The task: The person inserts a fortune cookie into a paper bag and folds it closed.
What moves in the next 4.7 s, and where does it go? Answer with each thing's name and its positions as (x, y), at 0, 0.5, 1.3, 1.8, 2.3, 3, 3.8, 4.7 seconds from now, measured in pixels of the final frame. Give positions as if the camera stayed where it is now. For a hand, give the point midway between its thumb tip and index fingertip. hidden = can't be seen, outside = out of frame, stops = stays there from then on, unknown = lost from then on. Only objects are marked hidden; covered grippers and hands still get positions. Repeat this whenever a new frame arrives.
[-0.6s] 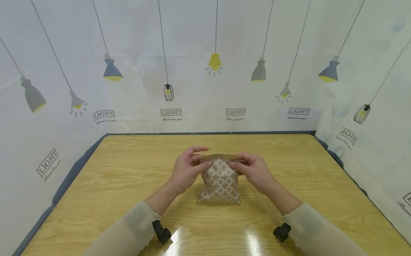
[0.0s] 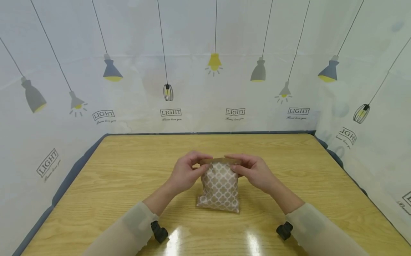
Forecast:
right hand: (228, 161) (229, 164) (224, 164) (220, 163) (223, 163) (230, 162) (220, 160) (225, 160)

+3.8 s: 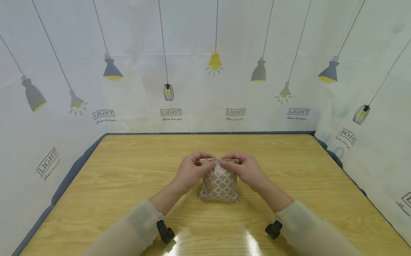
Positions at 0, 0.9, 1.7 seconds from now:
left hand: (215, 159) (210, 161) (205, 160)
right hand: (220, 160) (225, 161) (231, 160)

